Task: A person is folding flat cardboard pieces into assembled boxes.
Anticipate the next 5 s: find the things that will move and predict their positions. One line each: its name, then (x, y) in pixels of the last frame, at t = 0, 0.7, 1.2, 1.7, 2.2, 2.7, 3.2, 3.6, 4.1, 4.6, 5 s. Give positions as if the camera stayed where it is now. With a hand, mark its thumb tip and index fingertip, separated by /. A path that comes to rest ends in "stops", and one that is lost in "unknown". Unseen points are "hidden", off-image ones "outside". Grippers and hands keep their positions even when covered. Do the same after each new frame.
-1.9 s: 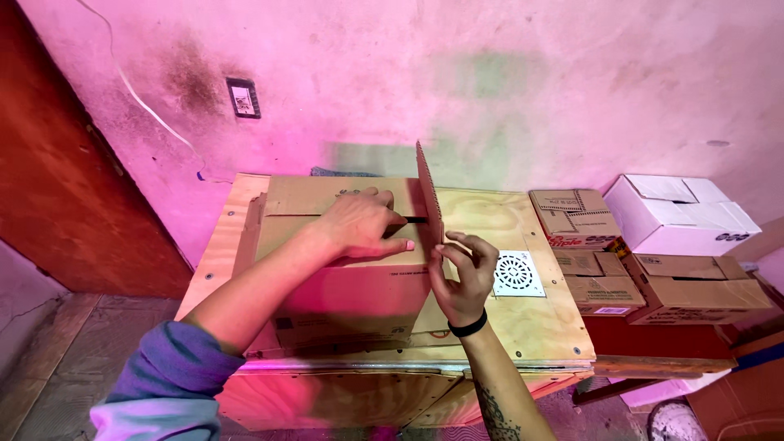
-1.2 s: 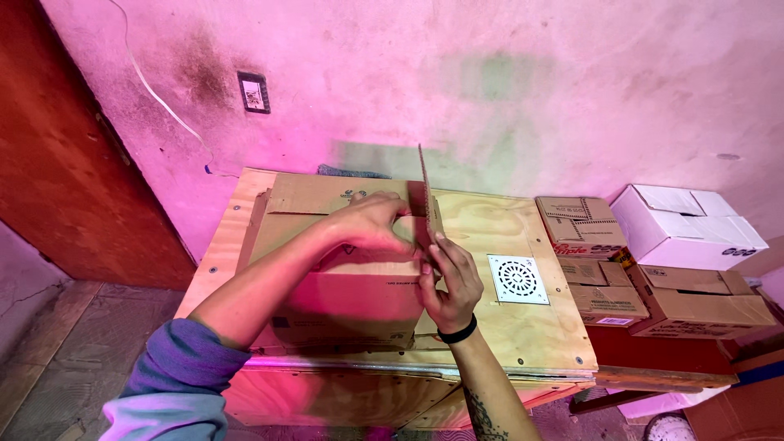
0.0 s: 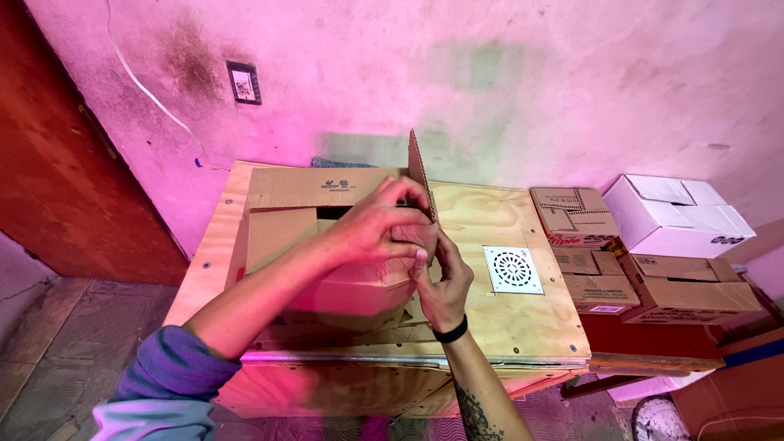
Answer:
small brown cardboard box with blue print: (336, 245) (338, 241) (337, 232) (338, 233) (323, 226) (379, 167) (366, 236) (364, 235) (365, 235) stops
left hand: (428, 255)/(429, 227) (428, 236)/(410, 225) (412, 220)/(409, 182) (305, 213)/(271, 163) (252, 219)/(233, 198) (252, 247)/(260, 229) (289, 299)/(292, 281) (257, 200)/(272, 189) (299, 177)/(306, 144) (300, 186)/(312, 166) (290, 156)/(309, 156)
right hand: (421, 254)/(434, 225) (412, 248)/(422, 245) (405, 235)/(438, 197) (407, 241)/(423, 212) (395, 231)/(402, 215) (438, 248)/(436, 224) (433, 279)/(427, 267) (449, 264)/(452, 263) (430, 262)/(435, 248) (429, 262)/(432, 248) (423, 267)/(429, 254)

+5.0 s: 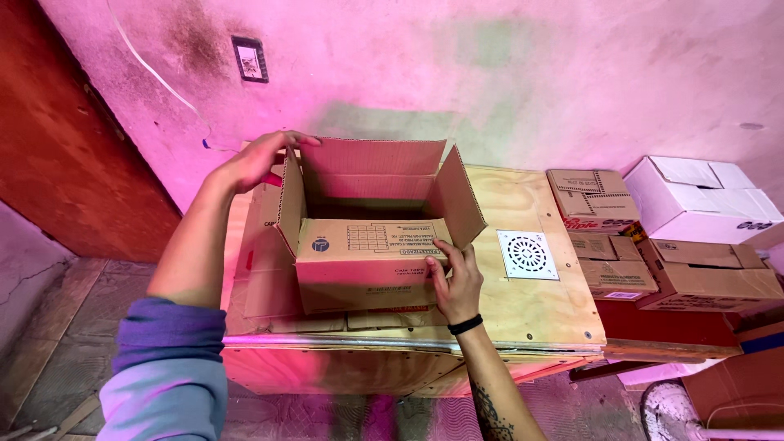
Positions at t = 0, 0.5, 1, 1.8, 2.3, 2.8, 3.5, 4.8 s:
small brown cardboard box with blue print: (372, 228) (369, 229) (378, 226) (368, 247) (374, 252) (369, 252) (366, 251) (365, 241)
left hand: (290, 142)/(310, 141) (284, 148)/(306, 142) (308, 170)/(317, 137) (349, 225)/(335, 217) (439, 255)/(425, 232) (438, 270)/(425, 244) (424, 262)/(424, 232) (441, 270)/(435, 252)
right hand: (429, 256)/(434, 243) (425, 261)/(432, 246) (429, 260)/(434, 246) (422, 279)/(479, 247) (426, 281)/(459, 253) (430, 281)/(447, 257) (439, 276)/(447, 256) (458, 266)/(452, 268)

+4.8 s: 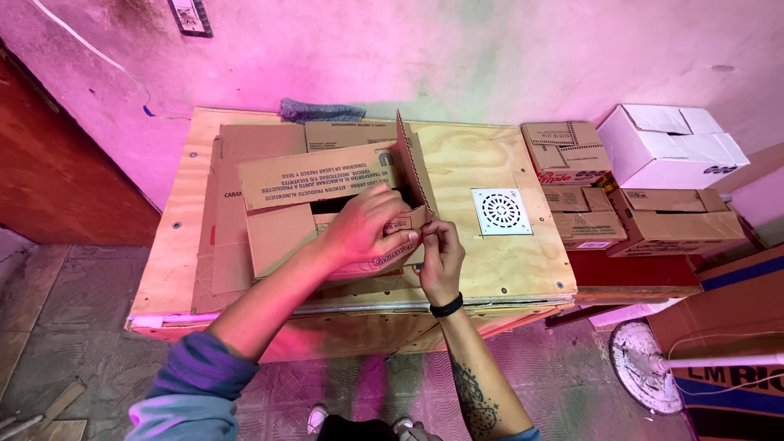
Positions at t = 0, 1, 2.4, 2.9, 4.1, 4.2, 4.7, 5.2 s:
small brown cardboard box with blue print: (333, 208) (325, 203) (313, 197) (309, 198) (309, 194) (306, 193) (330, 192) (545, 265)
left hand: (414, 234)/(407, 216) (418, 238)/(405, 230) (374, 228)/(347, 214) (370, 234)/(349, 220) (248, 210)/(224, 180) (238, 220)/(224, 190) (252, 240)/(242, 204) (468, 304)/(448, 261)
right hand: (432, 228)/(425, 230) (430, 225)/(412, 216) (397, 212)/(400, 217) (376, 219)/(387, 222) (379, 186)/(389, 165) (381, 183)/(389, 166) (411, 227)/(411, 210) (617, 320)/(617, 291)

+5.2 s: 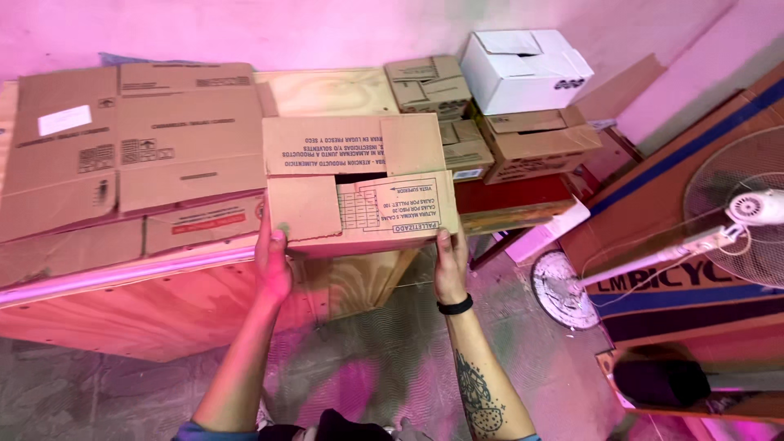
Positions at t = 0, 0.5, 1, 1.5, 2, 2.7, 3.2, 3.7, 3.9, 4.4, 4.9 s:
small brown cardboard box with blue print: (359, 184) (512, 201) (491, 136) (463, 115) (463, 109) stops
left hand: (279, 232)/(270, 197) (446, 225)/(435, 195) (447, 168)/(427, 145) (429, 139)/(407, 125) (427, 131)/(404, 118) (444, 245)/(435, 237) (414, 410)/(397, 413) outside outside (151, 318)/(150, 319) (120, 229)/(129, 239)
right hand: (444, 229)/(451, 204) (573, 245)/(578, 229) (545, 168)/(548, 155) (510, 136)/(509, 133) (510, 122)/(508, 118) (490, 239)/(485, 231) unknown

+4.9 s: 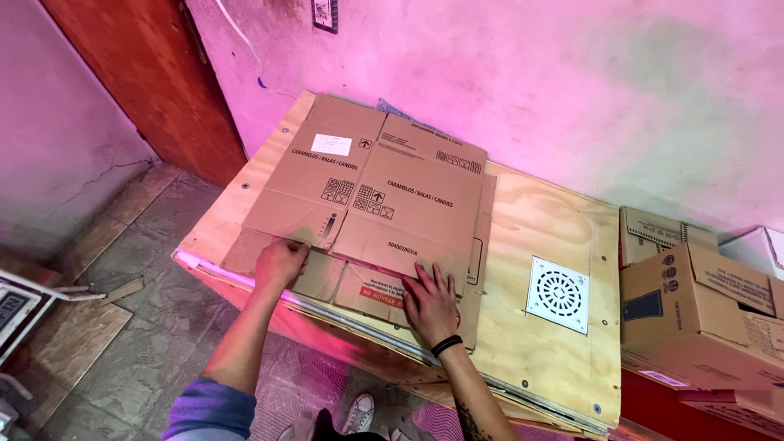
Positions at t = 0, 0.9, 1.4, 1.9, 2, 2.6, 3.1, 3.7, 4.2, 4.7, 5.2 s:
large brown 'Caramelos' cardboard box: (371, 186) (349, 160) (415, 148) (406, 175) (410, 178) (429, 196) (427, 198) (424, 204) (424, 196) (421, 197) (430, 201)
left hand: (307, 246)/(306, 254) (289, 186)/(275, 172) (288, 76)/(298, 35) (330, 57)/(370, 50) (335, 62)/(376, 65) (422, 41)/(456, 49) (368, 35)/outside (317, 73)/(358, 37) (351, 63)/(371, 44) (348, 45)/(374, 46) (361, 55)/(381, 48)
right hand: (405, 292)/(402, 277) (463, 260)/(456, 222) (474, 279)/(544, 235) (464, 273)/(560, 285) (494, 278)/(608, 293) (536, 297)/(590, 271) (532, 261)/(607, 229) (549, 247)/(580, 237) (527, 222)/(645, 207) (511, 249)/(557, 222) (505, 256)/(512, 257)

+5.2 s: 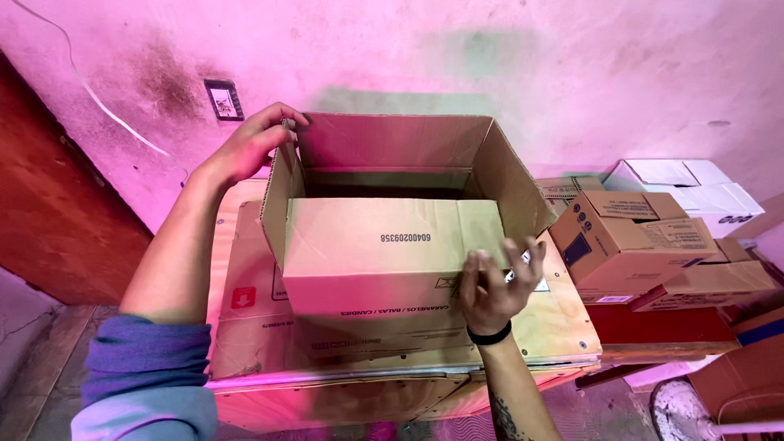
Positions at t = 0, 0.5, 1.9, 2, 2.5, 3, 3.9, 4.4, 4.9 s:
large brown 'Caramelos' cardboard box: (392, 233) (389, 234) (392, 246) (395, 248) (396, 252) (397, 249) (394, 253) stops
left hand: (293, 134)/(306, 123) (300, 130)/(312, 113) (342, 186)/(309, 144) (339, 191)/(313, 159) (385, 188)/(383, 185) (436, 202)/(440, 203) (466, 237)/(443, 219) (478, 243)/(462, 213) (489, 245)/(466, 210)
right hand: (475, 251)/(483, 249) (426, 266)/(431, 245) (502, 235)/(518, 238) (511, 227)/(526, 221) (512, 235)/(521, 222) (509, 240)/(518, 228) (497, 246)/(506, 223) (497, 244)/(511, 216) (480, 238)/(495, 205)

